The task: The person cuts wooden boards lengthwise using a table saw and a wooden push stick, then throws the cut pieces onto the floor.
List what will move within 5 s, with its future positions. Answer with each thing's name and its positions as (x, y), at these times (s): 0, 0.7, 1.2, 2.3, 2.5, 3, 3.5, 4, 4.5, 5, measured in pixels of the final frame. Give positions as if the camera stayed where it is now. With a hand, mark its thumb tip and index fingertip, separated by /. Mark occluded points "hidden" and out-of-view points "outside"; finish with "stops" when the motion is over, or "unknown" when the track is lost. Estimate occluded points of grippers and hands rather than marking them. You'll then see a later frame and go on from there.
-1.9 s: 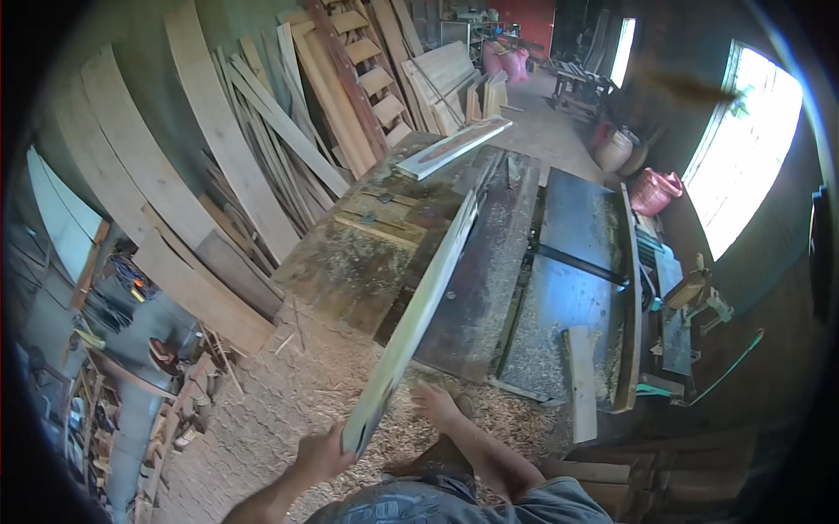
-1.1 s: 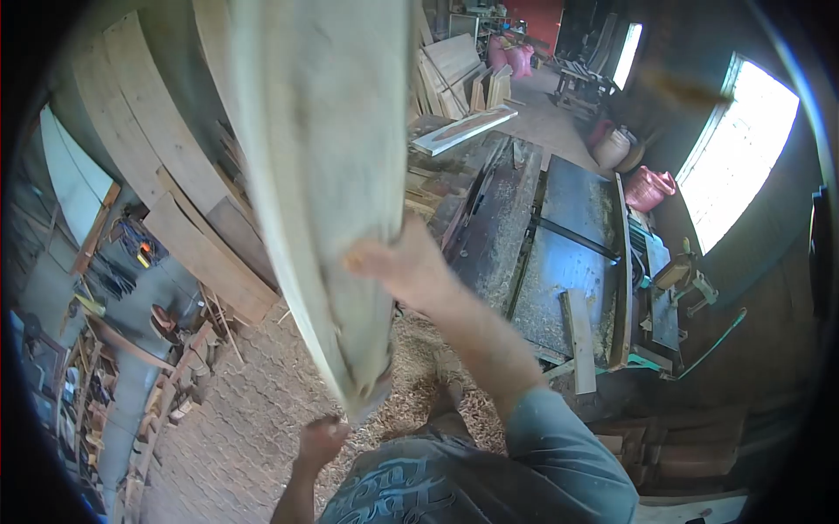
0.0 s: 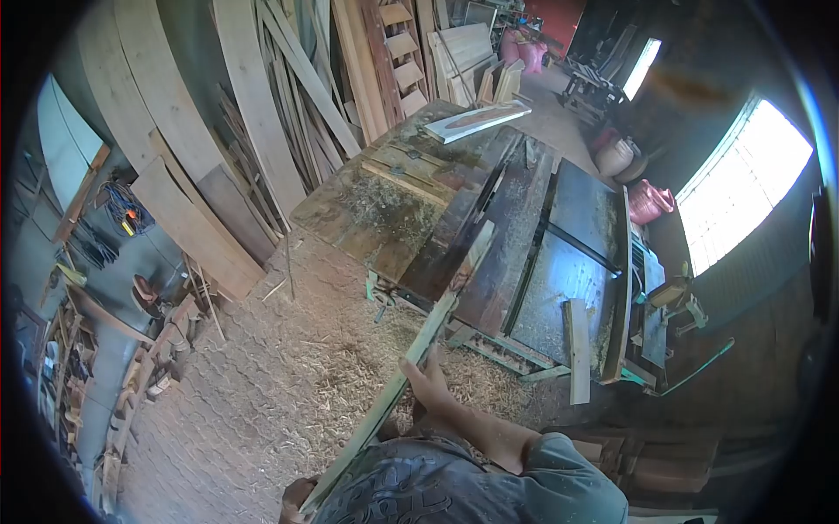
pale board with a reddish patch at one end: (413, 356) (422, 321) (432, 304) (463, 235) (468, 227) (477, 206) (485, 189) (489, 181) stops
short wooden push stick: (578, 351) (578, 351) (578, 351) (578, 351) (578, 351) (578, 351) (578, 351) (581, 337) (544, 340) (517, 342)
thin rough-edged wood strip: hidden hidden hidden hidden hidden (497, 202) (504, 190) (512, 184) (512, 184) (525, 185)
left hand: (318, 492)/(319, 491) (312, 437)/(340, 438) (333, 403)/(355, 408) (392, 296)/(411, 305) (397, 285)/(415, 297) (420, 256)/(429, 271) (457, 223)/(444, 230) (468, 196)/(448, 199) (466, 237)/(449, 238) (501, 245)/(497, 251)
right hand: (401, 361)/(423, 340) (414, 312)/(431, 294) (432, 276)/(434, 269) (435, 264)/(434, 270) (432, 276)/(431, 276) (426, 284)/(427, 275) (457, 253)/(455, 250) (570, 368)/(597, 352) (543, 377)/(559, 361) (519, 383)/(533, 364)

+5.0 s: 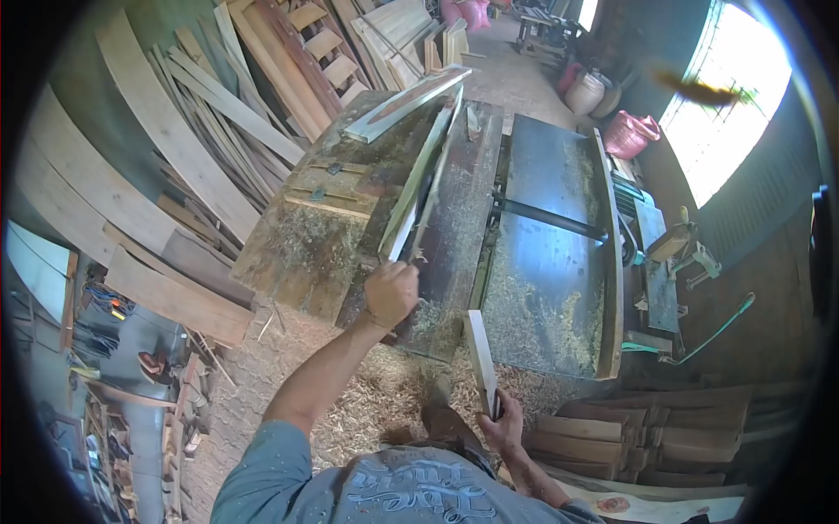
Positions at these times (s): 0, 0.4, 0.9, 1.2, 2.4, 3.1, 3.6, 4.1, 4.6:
short wooden push stick: (481, 360) (473, 374) (461, 374) (481, 342) (330, 283) (327, 244) stops
thin rough-edged wood strip: (437, 183) (441, 265) (445, 273) (470, 214) hidden hidden hidden (509, 130) (509, 130)
left hand: (413, 275)/(409, 284) (387, 386)/(383, 387) (402, 417)/(397, 418) (442, 331)/(440, 331) (322, 395)/(317, 395) (207, 345)/(208, 347) (201, 290)/(198, 292) (211, 260)/(213, 259) (256, 154)/(255, 157)
right hand: (481, 415)/(498, 389) (471, 429)/(488, 404) (463, 435)/(469, 406) (488, 397)/(493, 373) (335, 325)/(344, 299) (242, 261)/(249, 242) (242, 223)/(248, 204) (248, 197)/(254, 185) (283, 118)/(291, 112)

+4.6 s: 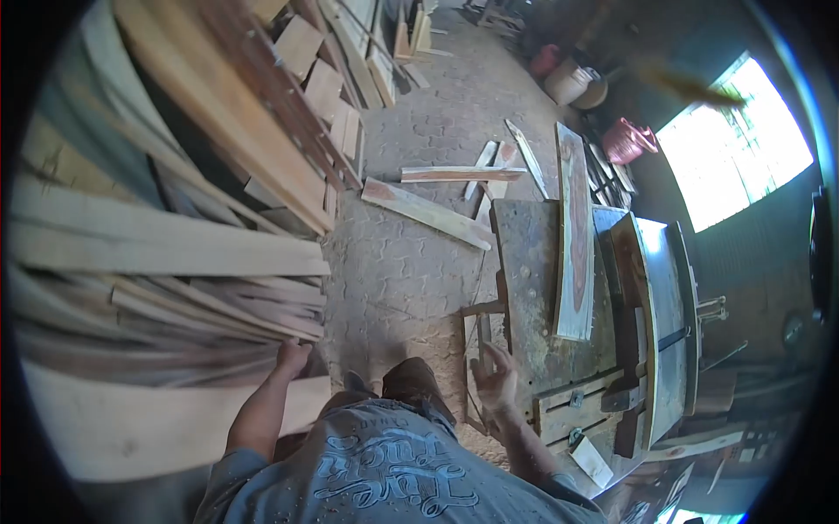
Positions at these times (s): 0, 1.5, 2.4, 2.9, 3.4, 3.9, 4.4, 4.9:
pale board with a reddish patch at one end: (638, 308) (638, 308) (638, 308) (638, 308) (638, 308) (638, 308) (630, 286) (586, 176)
flat board with a long red heartwood streak: (575, 233) (563, 201) (510, 176) (524, 109) (478, 125) stops
left hand: (307, 347)/(300, 347) (567, 166)/(564, 176) (506, 139)/(506, 147) (510, 114)/(506, 116) (459, 144)/(453, 145) (626, 197)/(633, 197) (624, 185)/(624, 187) (555, 84)/(557, 85)
right hand: (474, 362)/(485, 345) (538, 175)/(538, 183) (573, 184)/(566, 200) (510, 120)/(509, 129) (543, 152)/(542, 164) (581, 171)/(576, 181) (595, 188)/(591, 198) (614, 177)/(605, 180)

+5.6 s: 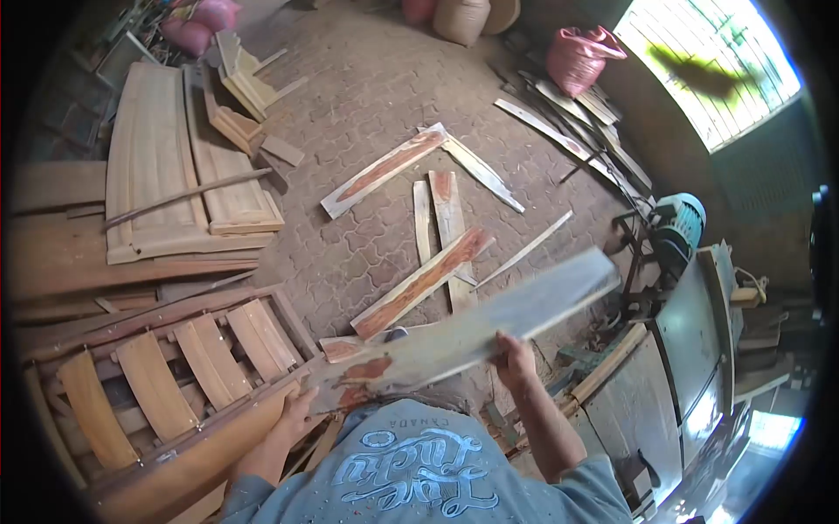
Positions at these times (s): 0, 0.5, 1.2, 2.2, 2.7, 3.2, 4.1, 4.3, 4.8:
pale board with a reddish patch at one end: (459, 338) (434, 205) (439, 194) stops
left hand: (315, 386)/(314, 386) (347, 320)/(336, 318) (366, 330)/(358, 318) (390, 416)/(377, 408) (387, 427)/(373, 419) (382, 428)/(370, 408) unknown
right hand: (501, 332)/(496, 327) (462, 289)/(470, 276) (493, 452)/(537, 435) (517, 462)/(537, 452) (510, 465)/(530, 454) (510, 467)/(529, 457) (471, 467)/(487, 458) (474, 464)/(491, 455) (476, 462)/(492, 455)

